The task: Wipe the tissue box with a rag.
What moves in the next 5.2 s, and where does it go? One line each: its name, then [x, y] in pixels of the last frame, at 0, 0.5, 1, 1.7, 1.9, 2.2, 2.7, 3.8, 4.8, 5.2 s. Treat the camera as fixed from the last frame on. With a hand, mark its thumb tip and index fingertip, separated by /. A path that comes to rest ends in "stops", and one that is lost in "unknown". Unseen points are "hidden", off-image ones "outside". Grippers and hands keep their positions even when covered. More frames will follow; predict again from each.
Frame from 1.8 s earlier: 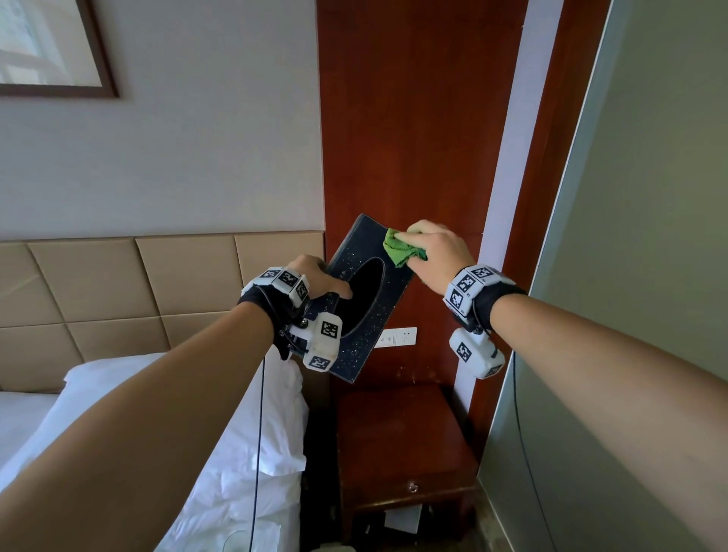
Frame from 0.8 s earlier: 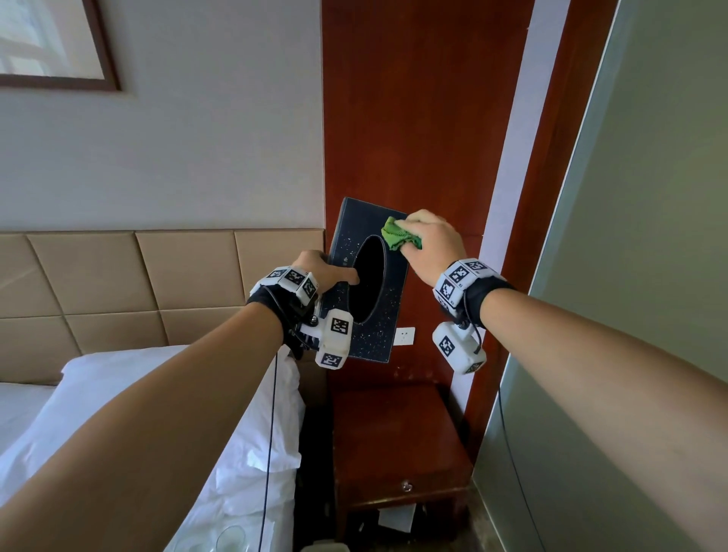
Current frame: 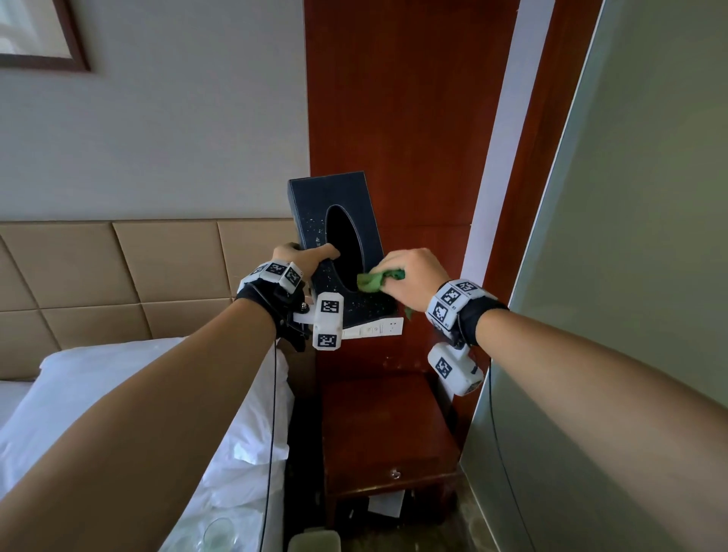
dark blue tissue box: [341, 250] [347, 258] [328, 245] [323, 249] [322, 245] [319, 248] [325, 244] [382, 300] [366, 298] [355, 288]
green rag: [377, 280] [380, 270] [376, 283] [373, 283] [366, 304] [396, 298] [404, 315] [450, 294] [425, 234] [386, 250]
left hand: [340, 249]/[319, 258] [342, 254]/[321, 265] [333, 244]/[317, 264] [335, 247]/[311, 271] [332, 246]/[310, 263] [326, 257]/[305, 268] [336, 251]/[330, 272] [372, 304]/[349, 254] [366, 296]/[341, 288] [357, 285]/[333, 276]
right hand: [374, 280]/[367, 276] [390, 275]/[372, 258] [377, 288]/[369, 278] [381, 290]/[371, 273] [359, 303]/[353, 304] [401, 290]/[388, 288] [390, 290]/[395, 301] [418, 288]/[425, 282] [432, 245]/[421, 213] [404, 257]/[384, 241]

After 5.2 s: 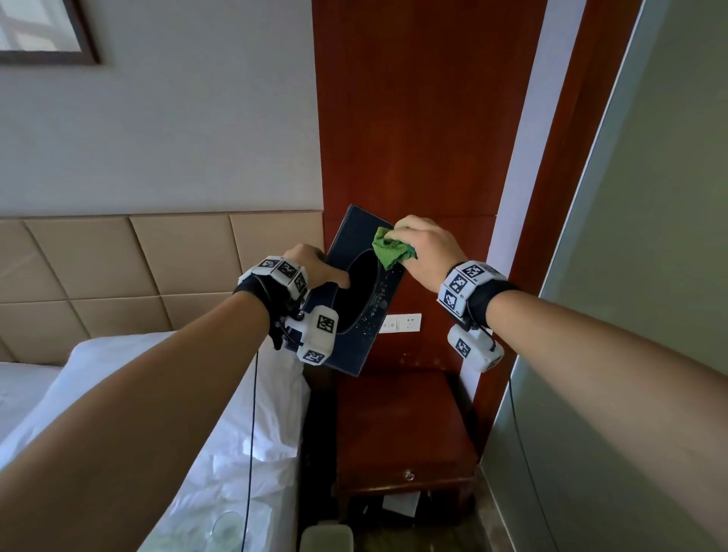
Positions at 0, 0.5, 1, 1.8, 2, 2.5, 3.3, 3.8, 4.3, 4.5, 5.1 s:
dark blue tissue box: [355, 290] [354, 276] [373, 279] [386, 291] [387, 290] [379, 263] [371, 252] [372, 271] [381, 276] [388, 283] [397, 311]
green rag: [390, 248] [371, 279] [399, 214] [410, 224] [416, 239] [408, 298] [402, 323] [455, 310] [456, 314] [455, 313] [431, 338]
left hand: [355, 288]/[332, 276] [354, 274]/[330, 276] [376, 278]/[352, 270] [385, 288]/[365, 279] [384, 285]/[364, 277] [379, 261]/[350, 264] [375, 250]/[351, 261] [368, 268]/[351, 270] [374, 274]/[362, 272] [378, 281]/[367, 287] [402, 271]/[386, 291]
right hand: [409, 256]/[388, 238] [379, 281]/[367, 275] [409, 223]/[399, 204] [429, 229]/[403, 213] [435, 242]/[408, 228] [420, 302]/[399, 290] [398, 331]/[393, 323] [439, 270]/[435, 269] [404, 285]/[427, 281] [411, 282]/[434, 279] [390, 307]/[430, 312]

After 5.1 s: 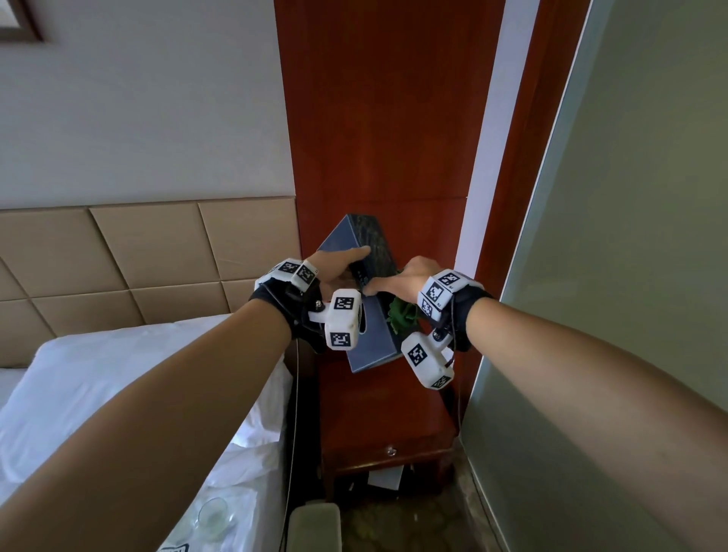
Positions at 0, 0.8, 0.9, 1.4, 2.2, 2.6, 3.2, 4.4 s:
dark blue tissue box: [367, 291] [376, 281] [382, 281] [397, 277] [404, 277] [403, 272] [413, 262] [389, 289]
green rag: [400, 315] [431, 293] [436, 291] [442, 285] [418, 209] [422, 240] [427, 223] [407, 236]
left hand: [371, 252]/[358, 273] [378, 273]/[365, 272] [379, 272]/[372, 270] [396, 266]/[387, 262] [406, 261]/[397, 259] [405, 257]/[397, 255] [411, 246]/[406, 247] [386, 241]/[367, 271]
right hand: [360, 287]/[399, 291] [407, 274]/[421, 282] [418, 272]/[423, 277] [433, 269]/[424, 255] [437, 220]/[415, 196] [431, 245]/[413, 236] [431, 231]/[420, 220] [413, 241]/[400, 231]

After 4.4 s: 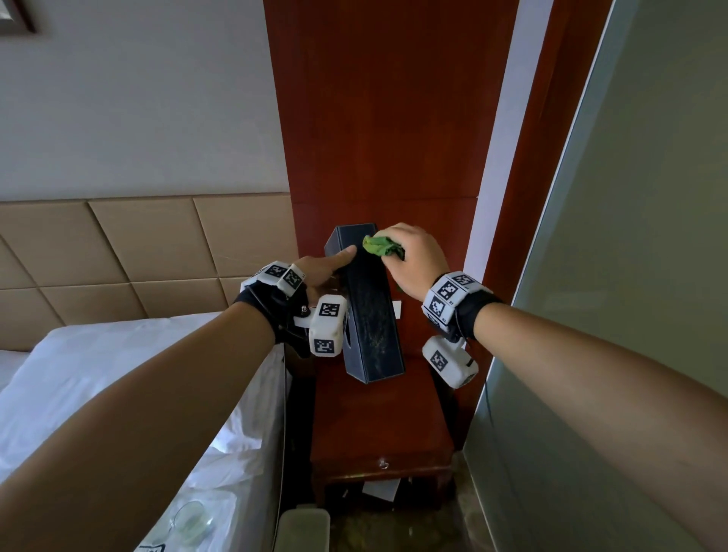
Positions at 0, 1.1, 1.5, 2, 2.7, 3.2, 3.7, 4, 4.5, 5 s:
dark blue tissue box: [365, 303] [318, 279] [287, 272] [284, 276] [254, 274] [247, 285] [237, 311] [238, 292] [262, 337] [277, 322]
green rag: [381, 246] [322, 286] [308, 293] [277, 279] [296, 312] [303, 282] [294, 284] [291, 307] [291, 346] [308, 341]
left hand: [359, 250]/[345, 280] [299, 231]/[300, 258] [261, 228]/[266, 254] [249, 226]/[263, 257] [213, 232]/[235, 262] [206, 238]/[224, 270] [235, 272]/[238, 285] [262, 293]/[243, 294] [254, 273]/[274, 313] [282, 295]/[273, 319]
right hand: [387, 252]/[373, 239] [328, 290]/[309, 285] [310, 292]/[294, 294] [288, 278]/[266, 275] [295, 308]/[291, 317] [302, 265]/[295, 277] [258, 242]/[286, 267] [234, 265]/[300, 270] [249, 305]/[291, 312] [300, 319]/[308, 308]

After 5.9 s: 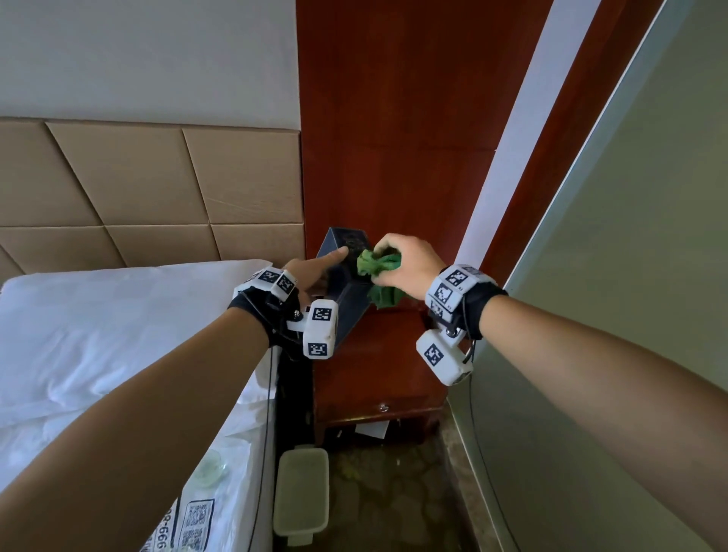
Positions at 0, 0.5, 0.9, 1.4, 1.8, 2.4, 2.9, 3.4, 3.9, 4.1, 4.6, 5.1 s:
dark blue tissue box: [345, 286] [368, 296] [376, 284] [395, 285] [388, 277] [402, 270] [411, 266] [407, 269] [403, 290] [398, 292] [369, 287] [330, 276]
green rag: [380, 273] [391, 235] [397, 255] [418, 249] [418, 289] [427, 266] [463, 272] [470, 271] [464, 298] [459, 310] [445, 328] [427, 310]
left hand: [353, 246]/[332, 278] [370, 262]/[353, 287] [387, 257]/[362, 280] [399, 262]/[384, 281] [397, 256]/[369, 282] [396, 242]/[392, 268] [428, 239]/[391, 261] [426, 262]/[397, 282] [395, 250]/[389, 282] [354, 254]/[371, 293] [336, 258]/[351, 293] [328, 252]/[322, 267]
right hand: [374, 278]/[375, 255] [393, 232]/[389, 214] [418, 255]/[389, 246] [432, 249]/[413, 235] [423, 284]/[405, 276] [439, 261]/[417, 253] [466, 257]/[452, 266] [449, 224]/[464, 235] [424, 257]/[456, 272] [416, 272]/[444, 276] [397, 301]/[423, 285] [414, 302]/[414, 293]

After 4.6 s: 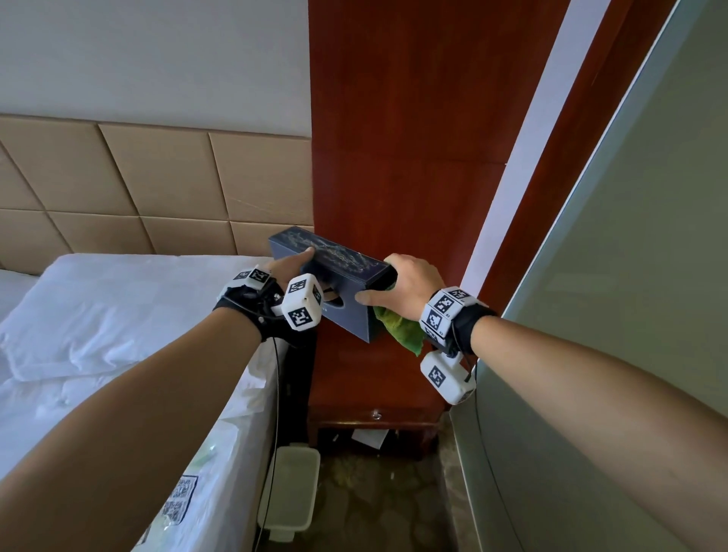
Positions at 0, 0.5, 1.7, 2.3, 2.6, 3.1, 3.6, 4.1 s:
dark blue tissue box: [336, 281] [308, 270] [292, 269] [301, 260] [301, 262] [294, 249] [290, 251] [287, 269]
green rag: [400, 326] [386, 307] [331, 244] [303, 213] [315, 207] [298, 219] [317, 211] [319, 233]
left hand: [312, 252]/[323, 286] [307, 247]/[304, 261] [291, 260]/[290, 265] [292, 247]/[300, 252] [292, 248]/[299, 255] [283, 232]/[293, 241] [277, 241]/[289, 240] [290, 234]/[292, 249]
right hand: [354, 294]/[385, 282] [372, 298]/[379, 290] [333, 243]/[327, 226] [328, 221]/[299, 205] [338, 208]/[308, 191] [319, 226]/[291, 207] [317, 196]/[309, 183] [316, 220]/[309, 207]

